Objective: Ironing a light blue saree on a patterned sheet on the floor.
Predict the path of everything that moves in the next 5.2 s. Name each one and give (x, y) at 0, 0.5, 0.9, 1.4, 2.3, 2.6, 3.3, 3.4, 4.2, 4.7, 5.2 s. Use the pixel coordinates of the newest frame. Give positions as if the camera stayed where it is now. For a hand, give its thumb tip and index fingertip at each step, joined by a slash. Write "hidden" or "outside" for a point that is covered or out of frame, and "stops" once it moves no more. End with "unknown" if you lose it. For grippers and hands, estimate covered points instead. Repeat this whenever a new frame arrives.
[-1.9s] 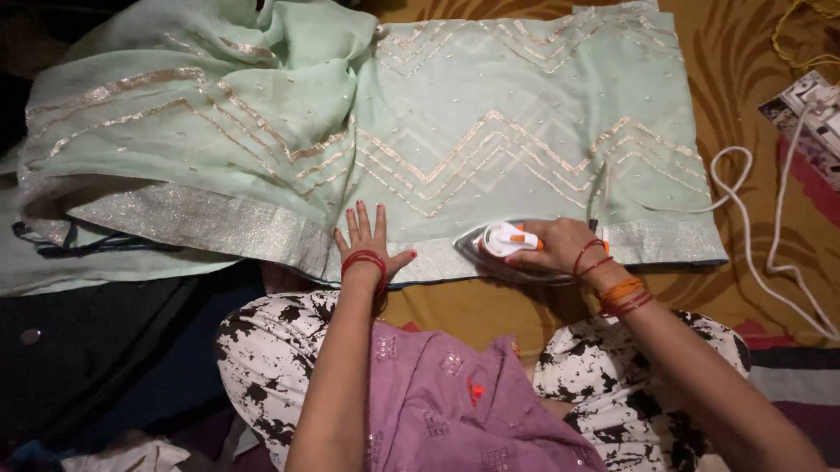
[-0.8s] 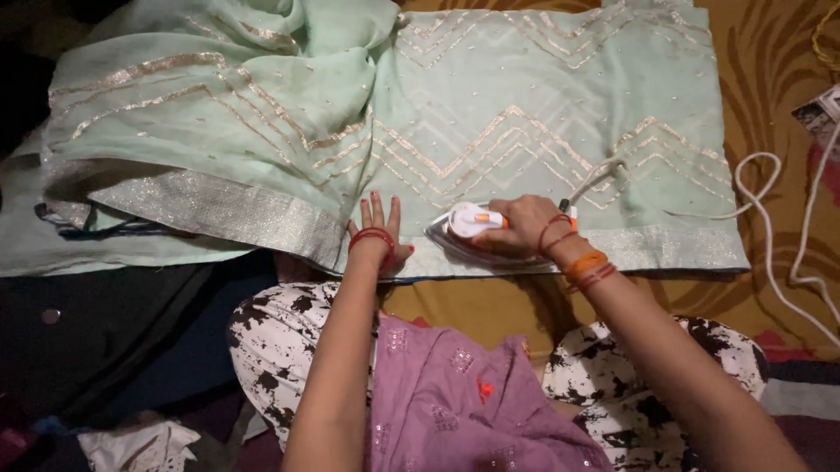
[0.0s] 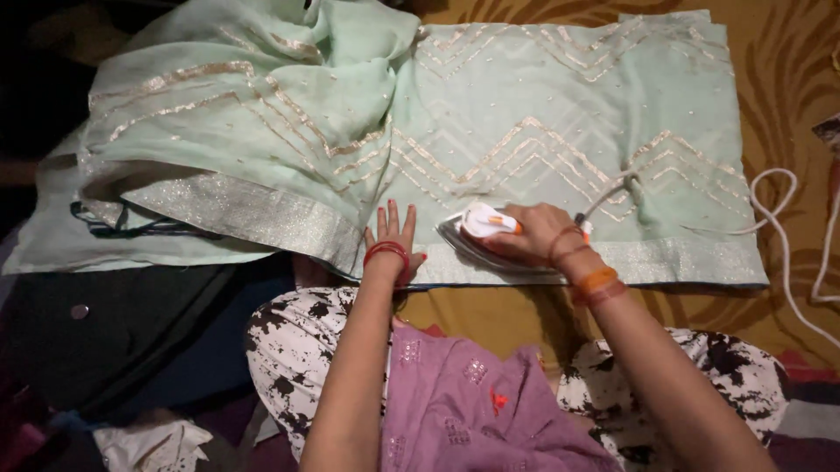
orange and white electric iron: (501, 239) (512, 196) (526, 202) (521, 113) (565, 99) (561, 105) (535, 77) (534, 70) (495, 97) (484, 93) (475, 99)
left hand: (426, 260)/(409, 204) (423, 262)/(408, 206) (470, 183)/(476, 155) (475, 185)/(466, 152) (468, 185)/(459, 152) (467, 189)/(459, 156) (471, 187)/(460, 154) (470, 186)/(459, 154) (473, 185)/(461, 154) (479, 190)/(468, 158) (481, 187)/(468, 157)
right hand: (490, 240)/(502, 221) (499, 180)/(526, 175) (523, 187)/(546, 190) (521, 91)/(544, 96) (573, 64)/(593, 77) (565, 73)/(586, 82) (537, 49)/(559, 54) (534, 37)/(554, 45) (492, 75)/(513, 76) (479, 67)/(503, 66) (470, 79)/(493, 78)

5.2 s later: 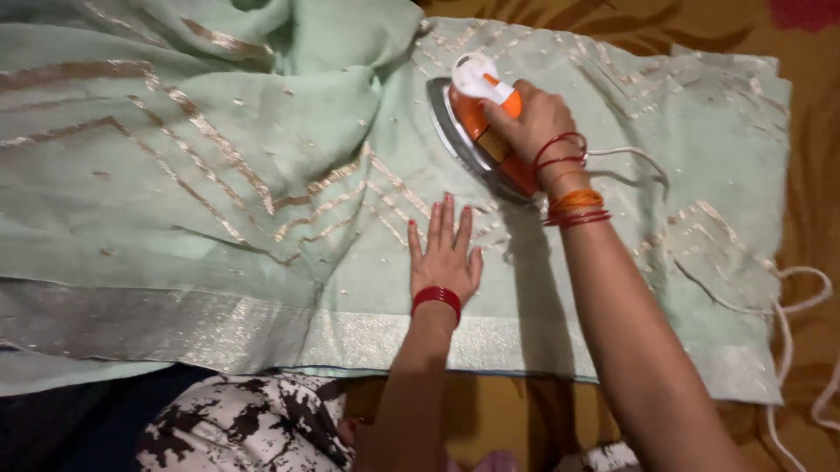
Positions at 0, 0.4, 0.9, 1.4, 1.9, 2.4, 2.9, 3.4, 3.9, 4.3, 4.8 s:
orange and white electric iron: (484, 132) (501, 104) (549, 155) (578, 94) (610, 197) (620, 145) (597, 251) (584, 169) (543, 235) (530, 159) (526, 241)
left hand: (477, 249)/(464, 206) (473, 250)/(463, 207) (466, 232)/(454, 187) (464, 240)/(453, 195) (477, 239)/(467, 195) (480, 239)/(465, 195) (482, 240)/(468, 195) (479, 238)/(465, 193) (484, 238)/(468, 193) (479, 232)/(463, 188) (436, 240)/(413, 197)
right hand: (483, 106)/(512, 104) (500, 69)/(529, 70) (558, 126)/(584, 132) (588, 53)/(615, 61) (631, 165)/(652, 180) (642, 109)/(666, 127) (608, 231)/(632, 239) (594, 137)/(617, 149) (549, 220)/(576, 218) (535, 133)/(565, 142) (529, 230)/(551, 218)

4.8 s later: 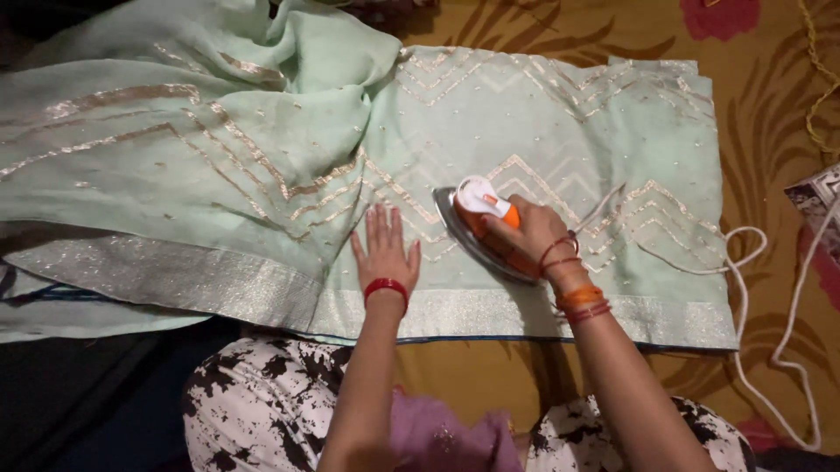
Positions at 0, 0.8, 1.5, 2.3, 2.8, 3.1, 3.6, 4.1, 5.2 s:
orange and white electric iron: (488, 231) (450, 194) (426, 166) (463, 196) (514, 206) (545, 217) (570, 162) (569, 211) (560, 205)
left hand: (416, 241)/(393, 206) (409, 239)/(385, 203) (405, 236)/(380, 203) (414, 234)/(384, 200) (415, 236)/(386, 200) (456, 231)/(434, 197) (469, 234)/(452, 196) (468, 233)/(452, 196) (476, 234)/(458, 196)
right hand: (488, 219)/(507, 212) (448, 180)/(469, 171) (422, 149)/(445, 147) (463, 182)/(488, 176) (513, 188)/(540, 190) (548, 196)/(573, 201) (576, 132)/(599, 145) (577, 190)/(599, 201) (564, 185)/(589, 189)

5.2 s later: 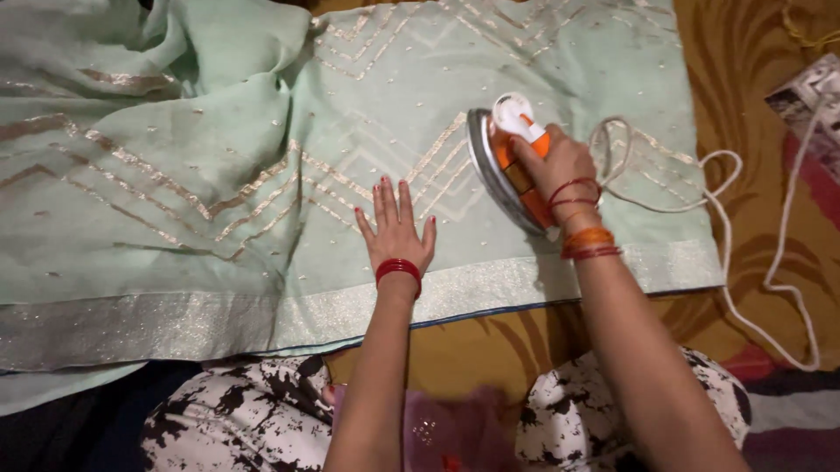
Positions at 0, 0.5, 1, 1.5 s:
orange and white electric iron: (513, 167) (507, 155) (512, 239) (500, 229)
left hand: (429, 219)/(400, 180) (423, 233)/(396, 192) (416, 287)/(379, 240) (414, 289)/(378, 243)
right hand: (512, 144)/(541, 142) (504, 130)/(533, 130) (518, 235)/(527, 202) (520, 245)/(524, 214)

